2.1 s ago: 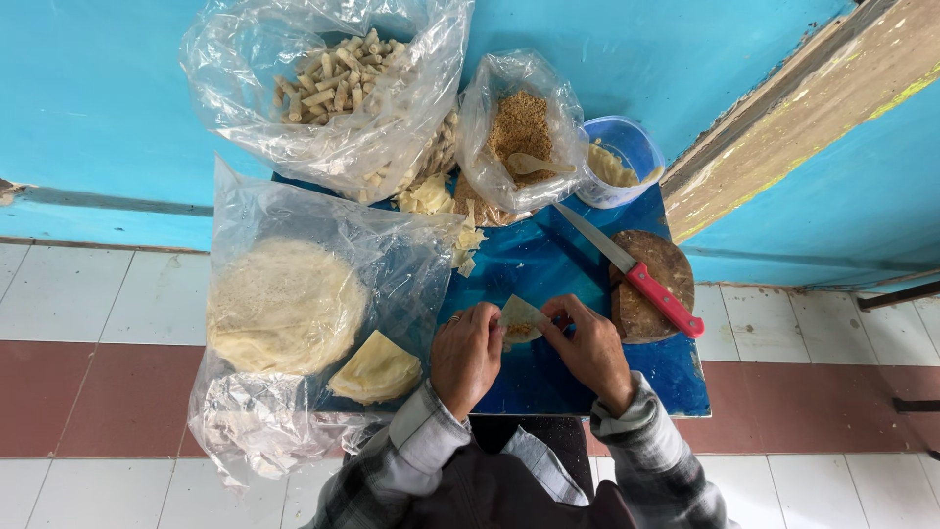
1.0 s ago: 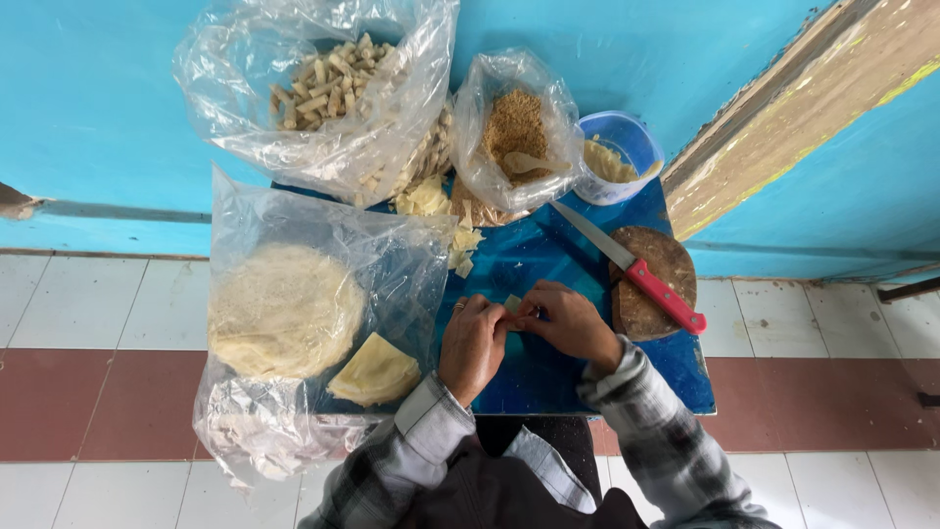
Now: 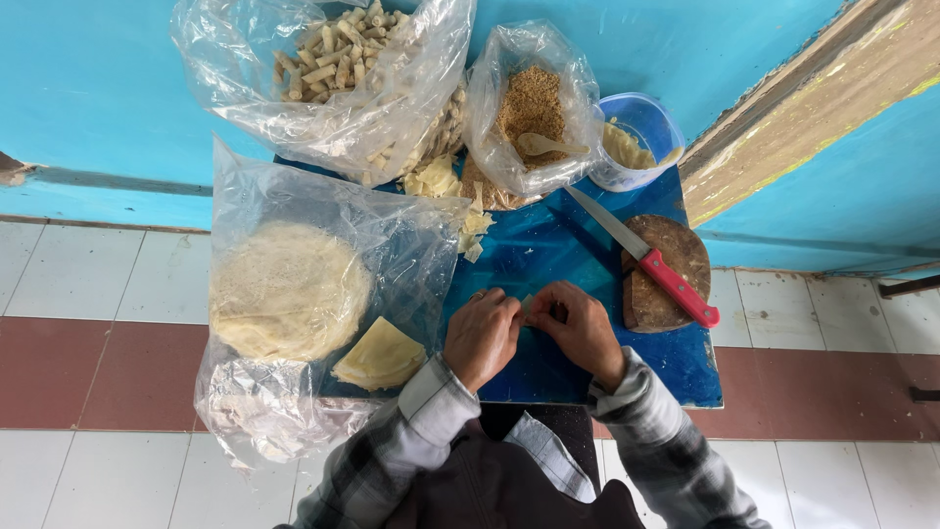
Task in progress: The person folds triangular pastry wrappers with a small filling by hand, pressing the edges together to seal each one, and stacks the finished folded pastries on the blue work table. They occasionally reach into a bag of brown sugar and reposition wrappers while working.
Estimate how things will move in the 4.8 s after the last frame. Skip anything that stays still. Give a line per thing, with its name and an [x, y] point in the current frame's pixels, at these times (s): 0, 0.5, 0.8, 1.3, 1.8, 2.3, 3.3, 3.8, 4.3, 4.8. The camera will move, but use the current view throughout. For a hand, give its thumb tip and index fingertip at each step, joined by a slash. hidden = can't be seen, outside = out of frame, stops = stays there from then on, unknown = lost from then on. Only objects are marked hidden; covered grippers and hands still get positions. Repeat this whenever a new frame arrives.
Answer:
small filled pastry roll: [524, 312] [525, 311] [528, 308] [529, 305] [537, 297] [527, 195] hidden hidden hidden hidden
small stack of triangular wrappers: hidden hidden hidden hidden hidden hidden [405, 337] [407, 334] [407, 330] [411, 311]
left hand: [516, 320]/[512, 319] [519, 325]/[516, 319] [514, 313]/[515, 312] [518, 309]/[520, 305] [526, 294]/[519, 298] [460, 370]/[456, 362] [396, 375]/[386, 363] [412, 371]/[409, 351] [415, 368]/[404, 349] [406, 365]/[404, 342]
right hand: [527, 321]/[531, 309] [531, 312]/[533, 306] [534, 326]/[538, 315] [543, 317]/[536, 306] [540, 319]/[542, 291] [541, 208]/[540, 179] [419, 362]/[413, 328] [424, 329]/[422, 317] [419, 321]/[419, 313] [422, 329]/[422, 306]

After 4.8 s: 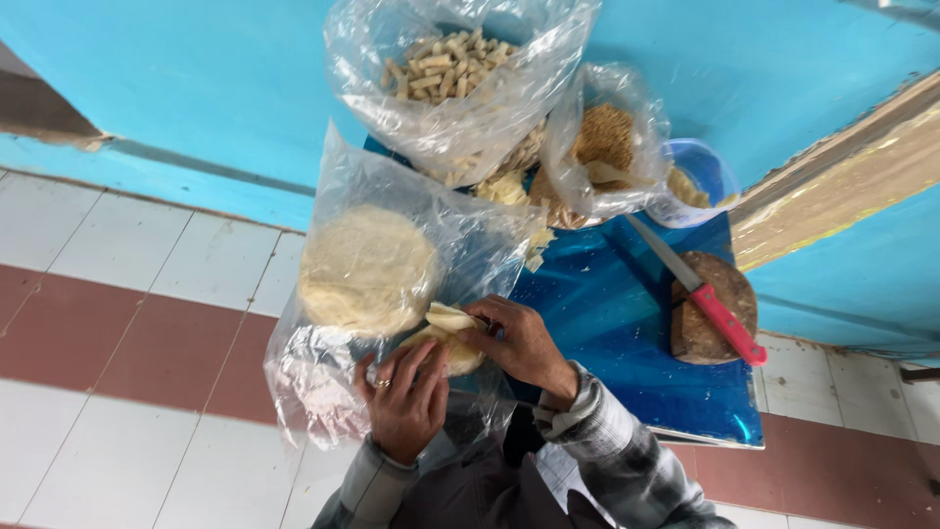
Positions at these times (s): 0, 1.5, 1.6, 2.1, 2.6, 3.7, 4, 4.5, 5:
small stack of triangular wrappers: [452, 317] [611, 242] [571, 270] [566, 272] [566, 270] [575, 269] stops
thin triangular pastry wrapper: hidden hidden hidden hidden hidden [610, 241] [659, 250] [578, 332] [582, 330]
left hand: [441, 369]/[443, 346] [534, 354]/[543, 352] [537, 354]/[548, 352] [535, 339]/[540, 324] [548, 270]/[546, 259] [553, 263]/[558, 246] [560, 268]/[563, 260] [532, 384]/[540, 356] [542, 394]/[541, 365]
right hand: [461, 336]/[463, 315] [622, 273]/[620, 257] [598, 288]/[585, 274] [568, 274]/[569, 269] [567, 269]/[571, 258] [605, 226]/[603, 228] [652, 239]/[649, 240] [554, 379]/[558, 356] [642, 271]/[642, 249]

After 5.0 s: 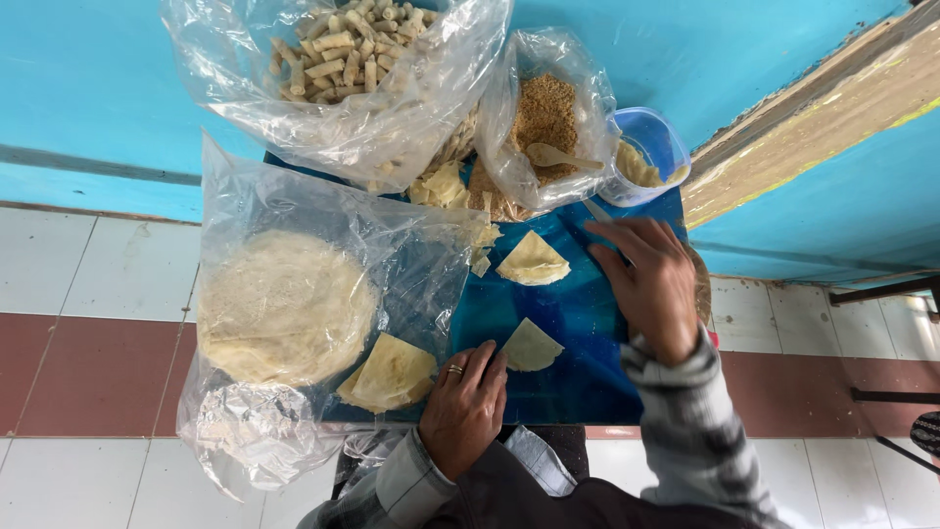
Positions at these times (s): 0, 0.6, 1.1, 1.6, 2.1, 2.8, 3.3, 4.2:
small stack of triangular wrappers: [533, 262] [536, 256] [530, 258] [530, 258] [530, 258] [525, 256] [514, 250] [516, 256]
thin triangular pastry wrapper: hidden [539, 247] [580, 291] [531, 354] [526, 355] [537, 362] stops
left hand: [504, 383]/[501, 354] [538, 366]/[537, 337] [494, 380]/[507, 354] [487, 375]/[500, 354] [504, 396]/[510, 371] [521, 342]/[526, 312] [502, 306]/[498, 273] [505, 315]/[504, 288]
right hand: [596, 251]/[593, 228] [557, 231]/[557, 229] [590, 280]/[590, 272] [536, 373]/[529, 357] [530, 389]/[531, 366] [536, 257]/[537, 249] [514, 265]/[523, 252] [516, 264]/[522, 256]

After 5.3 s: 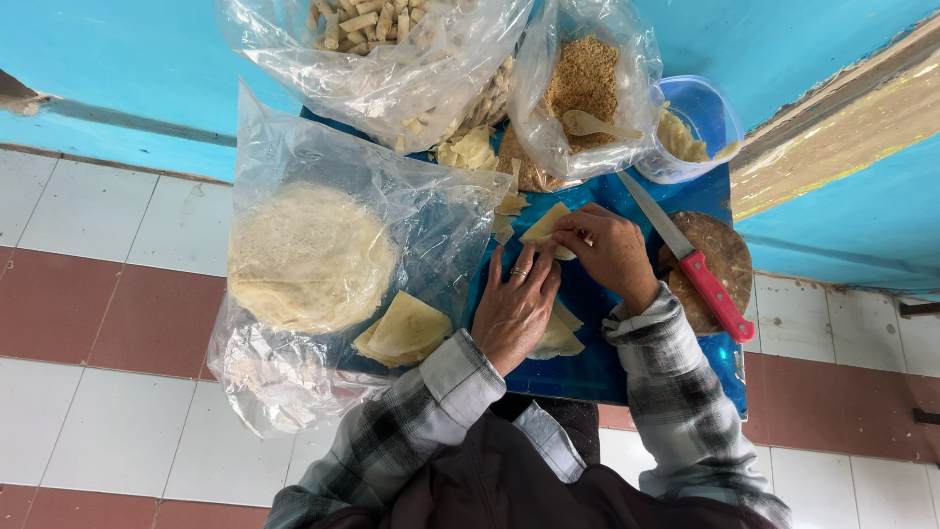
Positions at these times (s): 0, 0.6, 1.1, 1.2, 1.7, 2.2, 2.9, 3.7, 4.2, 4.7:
thin triangular pastry wrapper: [552, 229] [593, 203] [597, 305] [588, 295] [556, 339] [559, 352] stops
left hand: [550, 294]/[550, 266] [545, 290]/[546, 258] [538, 305]/[558, 272] [531, 313]/[554, 285] [520, 369]/[537, 345] [525, 375]/[538, 355] [530, 386]/[542, 363] [528, 383]/[540, 362] [531, 381]/[541, 361] [537, 382]/[544, 360]
right hand: [555, 235]/[559, 227] [617, 175]/[612, 179] [616, 291]/[613, 287] [601, 314]/[602, 306] [560, 378]/[547, 356] [682, 230]/[701, 198] [673, 188]/[679, 165] [684, 186]/[700, 168] [683, 185]/[703, 166] [675, 186]/[696, 160]

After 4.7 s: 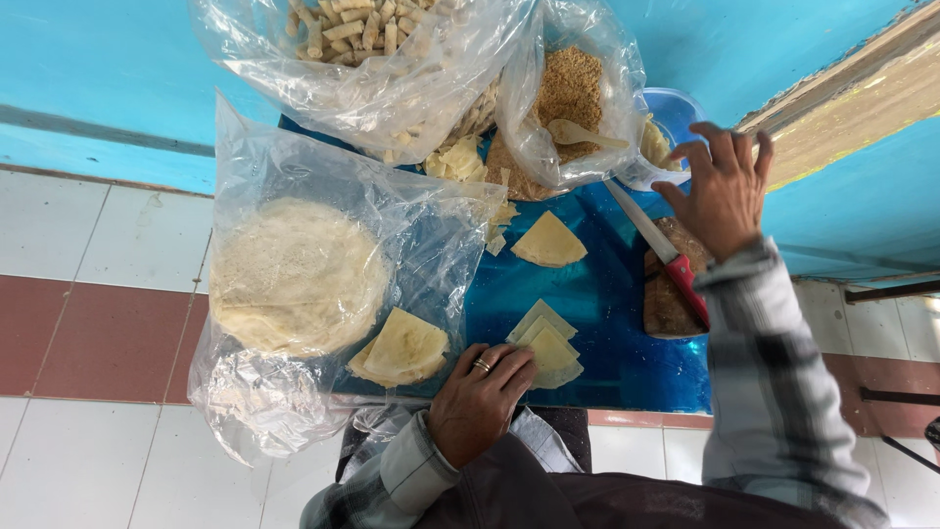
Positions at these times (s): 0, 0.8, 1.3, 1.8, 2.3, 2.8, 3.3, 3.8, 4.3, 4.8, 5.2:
right hand: [650, 189]/[669, 165] [576, 342]/[539, 316] [647, 197]/[662, 158] [638, 188]/[635, 173] [684, 182]/[673, 147] [594, 353]/[544, 332] [594, 318]/[543, 296] [626, 296]/[599, 268] [649, 177]/[647, 153] [592, 123]/[592, 131] [617, 122]/[616, 118]

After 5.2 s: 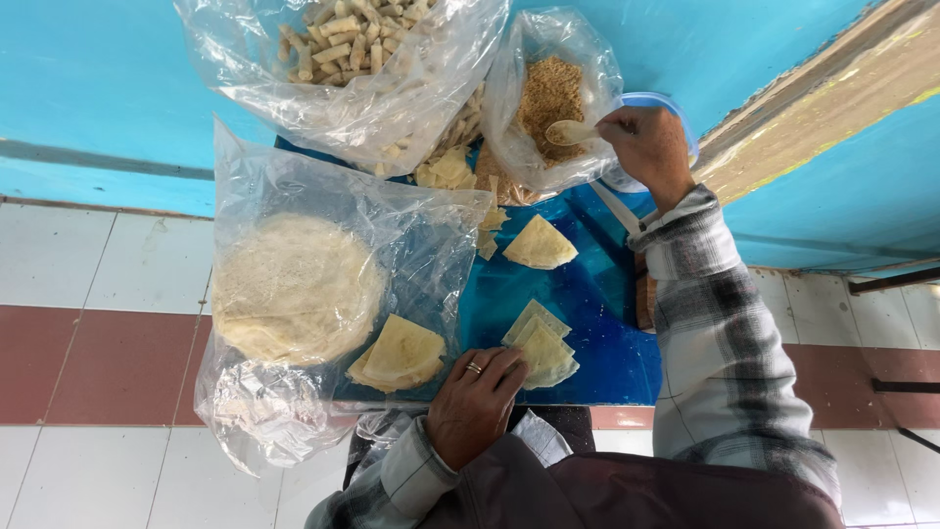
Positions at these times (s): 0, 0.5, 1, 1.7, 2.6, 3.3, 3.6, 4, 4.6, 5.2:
thin triangular pastry wrapper: [546, 357] [546, 357] [546, 357] [539, 343] [534, 339] [536, 351] [533, 357] [530, 360] [527, 356] [521, 347]
small plastic spoon: [574, 132] [574, 127] [588, 268] [551, 343] [560, 341] [561, 133] stops
left hand: [513, 386]/[521, 364] [512, 391]/[521, 368] [499, 362]/[508, 336] [520, 337]/[524, 294] [512, 346]/[513, 326] [502, 366]/[494, 359] [506, 379]/[496, 375] [513, 385]/[509, 370] [514, 394]/[524, 373] [516, 360]/[514, 358]
right hand: [603, 127]/[602, 123] [596, 122]/[597, 119] [617, 268]/[615, 257] [568, 338]/[561, 326] [592, 338]/[581, 324] [572, 209]/[580, 190] [565, 374]/[578, 362] [555, 381]/[563, 373] [537, 401]/[540, 370] [525, 365]/[532, 355]

